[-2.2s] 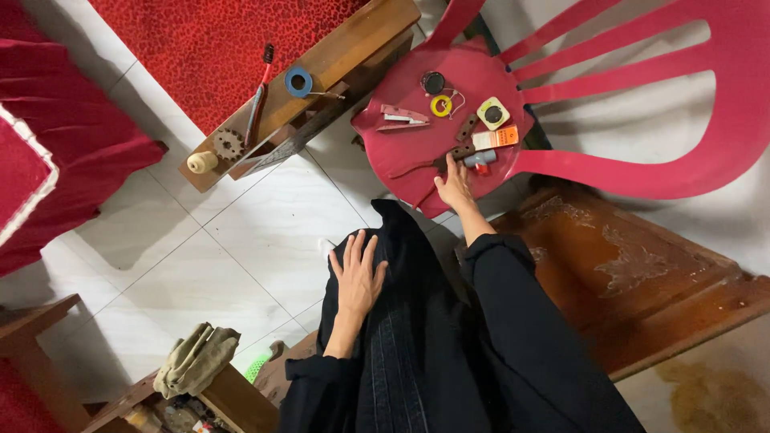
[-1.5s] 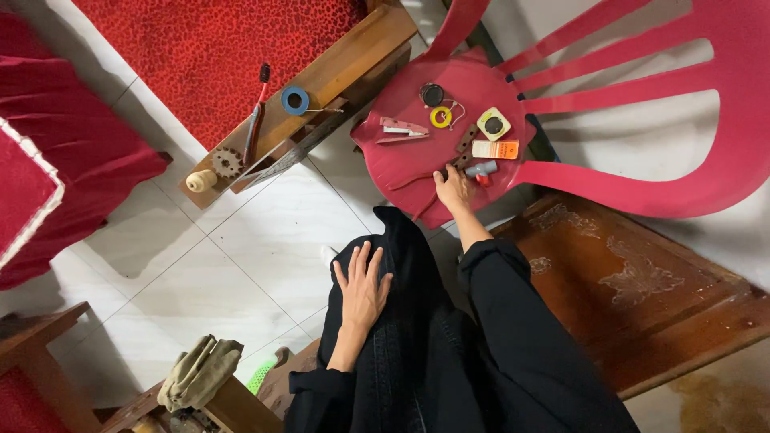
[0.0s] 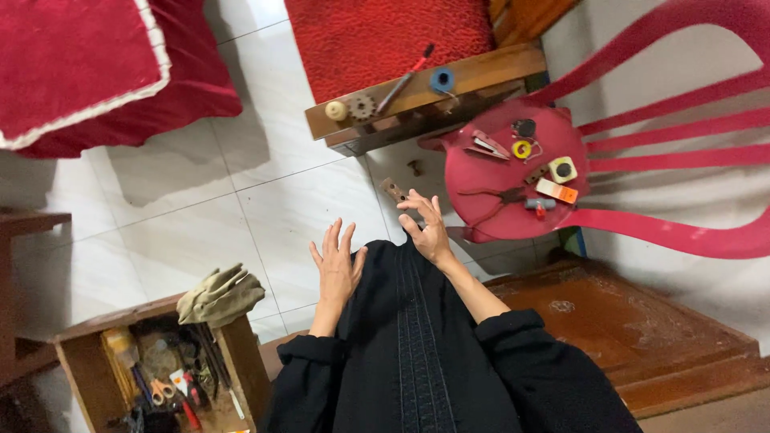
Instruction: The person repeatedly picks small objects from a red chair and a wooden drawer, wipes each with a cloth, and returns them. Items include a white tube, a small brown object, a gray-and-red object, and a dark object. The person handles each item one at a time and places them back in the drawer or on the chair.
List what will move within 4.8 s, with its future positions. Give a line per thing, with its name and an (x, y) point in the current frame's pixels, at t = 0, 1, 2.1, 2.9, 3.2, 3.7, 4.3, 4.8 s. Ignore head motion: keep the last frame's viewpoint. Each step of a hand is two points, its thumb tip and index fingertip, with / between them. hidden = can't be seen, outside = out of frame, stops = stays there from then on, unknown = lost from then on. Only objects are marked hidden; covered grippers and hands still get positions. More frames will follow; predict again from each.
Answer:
rusty metal plate with holes: (395, 191) (258, 266) (211, 301) (216, 300) (215, 303) (218, 301) (230, 301) (231, 303)
left hand: (366, 249)/(354, 225) (260, 305)/(239, 292) (209, 327)/(199, 313) (201, 331)/(197, 319) (202, 333)/(193, 319) (203, 334)/(196, 321) (199, 336)/(191, 322) (207, 335)/(196, 321)
right hand: (398, 215)/(397, 208) (253, 293)/(252, 284) (203, 329)/(201, 318) (211, 329)/(207, 319) (213, 330)/(210, 321) (213, 316)/(207, 302) (219, 316)/(220, 304) (226, 317)/(220, 308)

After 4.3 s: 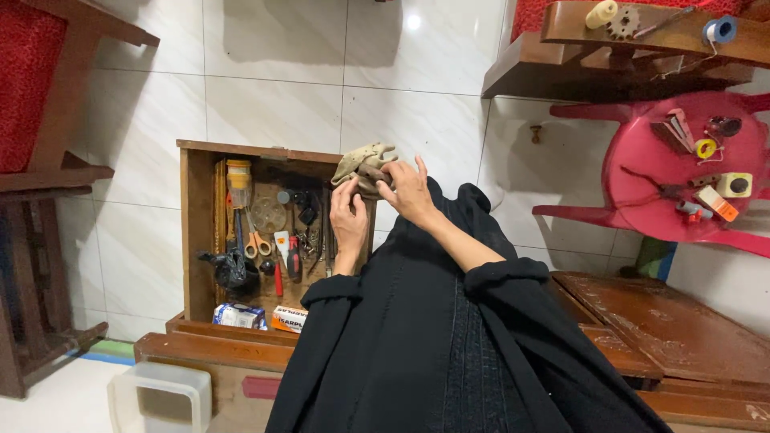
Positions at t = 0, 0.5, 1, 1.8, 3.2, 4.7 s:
right hand: (378, 183)/(383, 171) (380, 188)/(382, 175) (371, 193)/(374, 173) (370, 190)/(372, 175) (373, 192)/(376, 176) (390, 174)/(391, 167)

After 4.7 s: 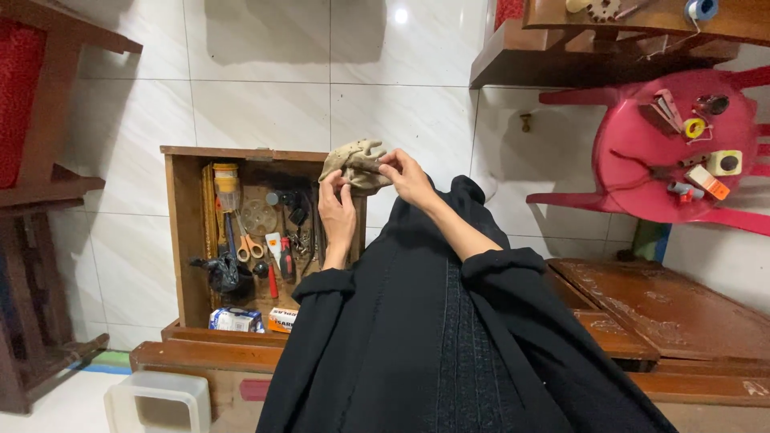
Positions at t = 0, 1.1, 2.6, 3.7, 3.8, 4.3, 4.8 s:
rusty metal plate with holes: (363, 167) (354, 173) (336, 179) (308, 199) (311, 198) (314, 195) (304, 197)
left hand: (347, 185)/(342, 171) (359, 180)/(344, 167) (340, 182)/(323, 176) (319, 209)/(308, 200) (323, 209)/(312, 200) (327, 208)/(315, 199) (317, 208)/(305, 203)
right hand: (379, 168)/(379, 161) (365, 182)/(366, 163) (379, 172)/(374, 163) (369, 191)/(360, 179) (370, 194)/(362, 181) (368, 214)/(364, 189) (375, 214)/(370, 190)

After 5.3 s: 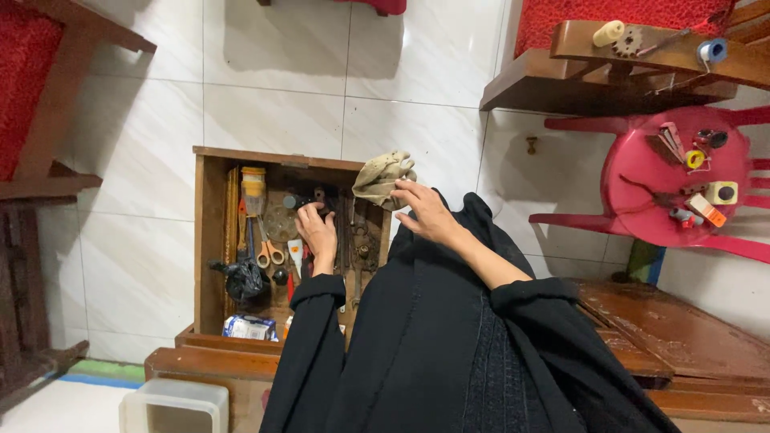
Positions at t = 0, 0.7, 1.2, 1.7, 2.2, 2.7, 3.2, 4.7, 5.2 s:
rusty metal plate with holes: (694, 189) (694, 189) (694, 189) (694, 189) (694, 189) (694, 189) (694, 189) (694, 189) (697, 150)
left hand: (335, 213)/(322, 205) (330, 214)/(321, 203) (344, 203)/(339, 191) (409, 190)/(420, 179) (484, 199)/(495, 192) (536, 208)/(547, 200) (573, 206)/(578, 194) (618, 181)/(613, 166) (620, 175)/(612, 162)
right hand: (395, 216)/(390, 193) (394, 212)/(390, 190) (394, 207)/(389, 186) (446, 188)/(448, 166) (527, 202)/(536, 185) (570, 220)/(581, 207) (609, 211)/(617, 200) (613, 165)/(621, 164) (619, 160)/(617, 164)

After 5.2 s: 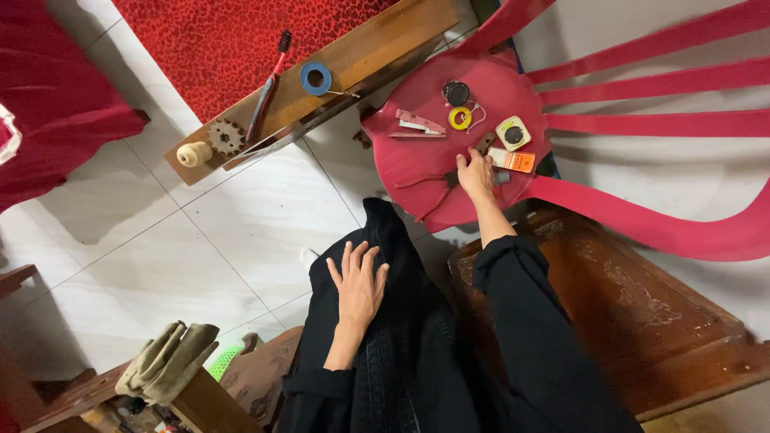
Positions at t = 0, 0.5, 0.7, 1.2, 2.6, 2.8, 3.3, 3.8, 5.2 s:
rusty metal plate with holes: (484, 143) (457, 172) (410, 206) (326, 343) outside outside outside outside outside
beige cloth: (167, 362) (167, 362) (167, 362) (167, 362) (167, 362) (167, 362) (167, 362) (208, 379) (188, 396)
left hand: (387, 265)/(378, 249) (382, 269)/(372, 253) (377, 274)/(368, 258) (363, 294)/(345, 266) (230, 396)/(203, 386) (228, 398)/(199, 389) (238, 397)/(213, 389) (230, 398)/(204, 389) (205, 407)/(189, 408)
right hand: (458, 151)/(468, 146) (452, 167)/(454, 161) (431, 196)/(422, 192) (382, 288)/(369, 288) (243, 385)/(238, 372) (234, 387)/(230, 375) (223, 389)/(217, 377) (237, 385)/(233, 372) (232, 389)/(232, 373)

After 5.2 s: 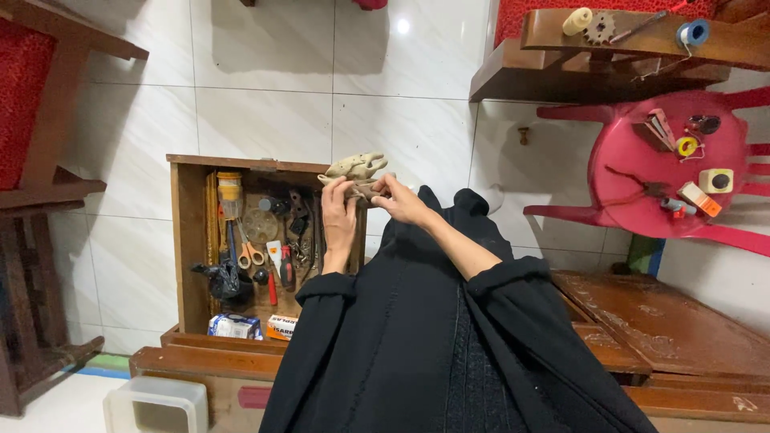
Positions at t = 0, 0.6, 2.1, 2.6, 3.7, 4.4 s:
left hand: (356, 196)/(355, 183) (356, 195)/(354, 187) (355, 201)/(355, 196) (356, 206)/(354, 202) (365, 195)/(365, 182) (357, 196)/(353, 194)
right hand: (372, 202)/(373, 189) (371, 203)/(373, 186) (369, 187)/(366, 177) (369, 174)/(367, 153) (375, 196)/(376, 183) (377, 195)/(379, 181)

